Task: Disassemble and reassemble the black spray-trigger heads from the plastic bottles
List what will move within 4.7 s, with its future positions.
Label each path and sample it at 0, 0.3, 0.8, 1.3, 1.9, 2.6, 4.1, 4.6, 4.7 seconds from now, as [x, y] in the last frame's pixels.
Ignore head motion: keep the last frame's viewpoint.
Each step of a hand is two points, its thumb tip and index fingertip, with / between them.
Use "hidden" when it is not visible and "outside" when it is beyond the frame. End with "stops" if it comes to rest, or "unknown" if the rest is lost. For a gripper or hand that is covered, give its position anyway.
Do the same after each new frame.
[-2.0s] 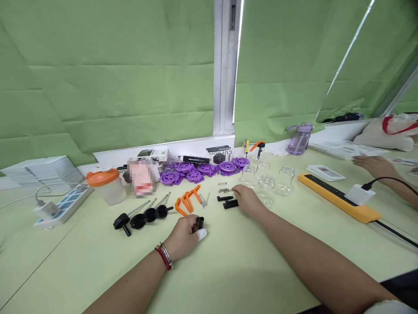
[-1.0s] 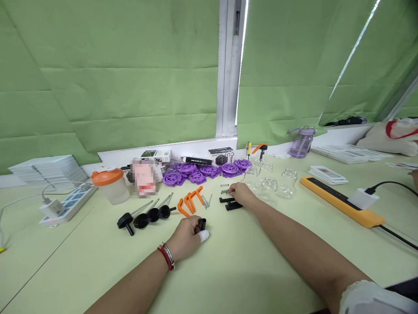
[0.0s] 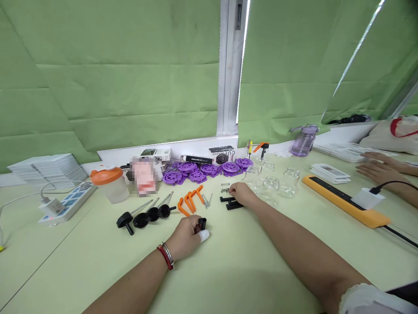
small metal spring: [225, 184] [225, 184] [225, 184] [225, 184] [225, 184] [224, 184] [205, 215] hidden hidden
right hand: [234, 194]/[230, 196] [232, 192]/[230, 194] [207, 215]/[202, 220] [208, 216]/[201, 221] [207, 217]/[202, 221] [229, 184]/[222, 182] [208, 213]/[203, 213] [201, 216]/[202, 214] [200, 217]/[202, 215]

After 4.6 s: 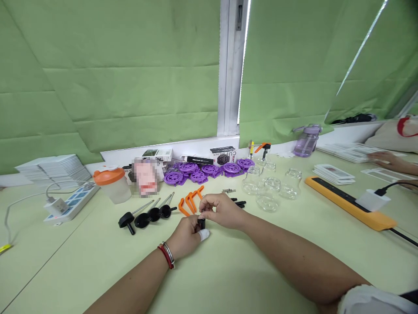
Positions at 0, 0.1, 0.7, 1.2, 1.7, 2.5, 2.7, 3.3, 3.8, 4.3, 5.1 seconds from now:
black spray-trigger head: [201, 224] [201, 225] [198, 224] [199, 225] [195, 239] [197, 235] [197, 235] [197, 234] [197, 234] hidden hidden
black spray-trigger head: [241, 207] [241, 207] [241, 207] [241, 207] [241, 207] [231, 208] [231, 208] [231, 210] [217, 225] [212, 229] [207, 233]
left hand: [210, 231]/[202, 231] [209, 231]/[202, 231] [209, 231]/[201, 231] [208, 230]/[204, 225] [199, 229]/[197, 232] [190, 229]/[192, 231] [189, 229]/[191, 231] [192, 225]/[195, 223] [205, 228]/[208, 215] [210, 232]/[215, 229] [209, 235]/[208, 238]
right hand: [202, 216]/[202, 214] [201, 218]/[203, 215] [200, 228]/[204, 226] [199, 223]/[202, 222] [197, 226]/[199, 227] [234, 209]/[230, 207] [236, 210]/[232, 208] [234, 213]/[232, 212] [217, 228]/[217, 225] [210, 230]/[213, 229] [232, 194]/[232, 196]

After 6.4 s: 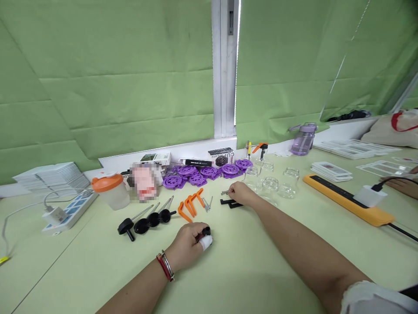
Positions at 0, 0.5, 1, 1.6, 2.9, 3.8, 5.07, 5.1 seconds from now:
right hand: [232, 196]/[231, 199] [213, 224]/[210, 227] [212, 228]/[208, 230] [232, 190]/[226, 191] [223, 192]/[220, 196] [234, 188]/[225, 185] [237, 195]/[231, 197] [237, 195]/[231, 196]

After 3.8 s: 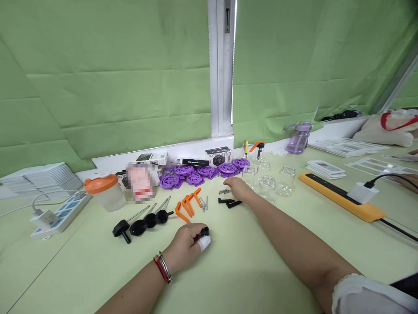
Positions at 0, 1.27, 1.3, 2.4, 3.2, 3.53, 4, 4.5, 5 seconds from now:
left hand: [209, 238]/[203, 245] [209, 238]/[202, 245] [209, 238]/[202, 245] [209, 237]/[202, 243] [210, 237]/[206, 243] [205, 240]/[202, 232] [203, 256]/[202, 229] [204, 251]/[201, 236] [203, 252]/[201, 234]
right hand: [232, 188]/[223, 185] [234, 194]/[229, 196] [234, 194]/[229, 196] [208, 227]/[203, 219] [210, 239]/[206, 232] [206, 229]/[207, 224] [198, 228]/[200, 227] [199, 232]/[199, 227] [241, 208]/[233, 204]

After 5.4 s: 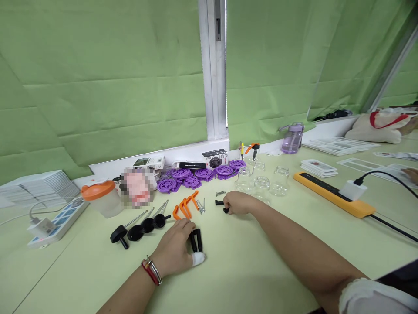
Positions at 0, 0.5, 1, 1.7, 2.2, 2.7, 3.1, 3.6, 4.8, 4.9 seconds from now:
black spray-trigger head: [226, 210] [208, 235] [205, 234] [205, 233] [205, 231] stops
left hand: [203, 256]/[198, 232] [205, 237]/[206, 232] [205, 235]/[210, 236] [206, 238]/[207, 238] [206, 238]/[207, 237] [206, 238]/[207, 237] [206, 238]/[207, 238] [206, 238]/[207, 238] [206, 234]/[206, 235] [205, 235]/[206, 235]
right hand: [233, 214]/[229, 212] [209, 238]/[209, 235] [211, 237]/[206, 233] [228, 206]/[224, 204] [225, 197]/[223, 199] [225, 197]/[224, 200] [226, 197]/[224, 199] [226, 197]/[223, 200] [207, 227]/[201, 230] [207, 226]/[202, 228]

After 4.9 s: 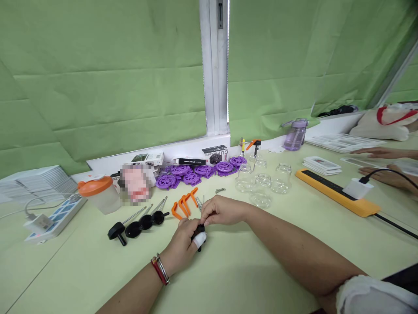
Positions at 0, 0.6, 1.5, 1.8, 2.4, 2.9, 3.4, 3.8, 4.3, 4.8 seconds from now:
small metal spring: hidden hidden hidden hidden [219, 182] [219, 182] [212, 196] [204, 221] hidden hidden
left hand: [204, 233]/[204, 234] [204, 233]/[205, 233] [203, 233]/[204, 233] [204, 233]/[204, 234] [203, 233]/[204, 234] [204, 234]/[205, 234] [204, 234]/[205, 233] [204, 234]/[205, 234] [205, 235]/[206, 236] [205, 241]/[204, 222]
right hand: [206, 224]/[201, 226] [224, 191]/[220, 193] [225, 191]/[221, 193] [223, 189]/[220, 191] [223, 184]/[217, 178] [219, 185]/[218, 177] [215, 192]/[213, 190] [205, 221]/[204, 217] [202, 236]/[204, 232] [204, 230]/[208, 224]

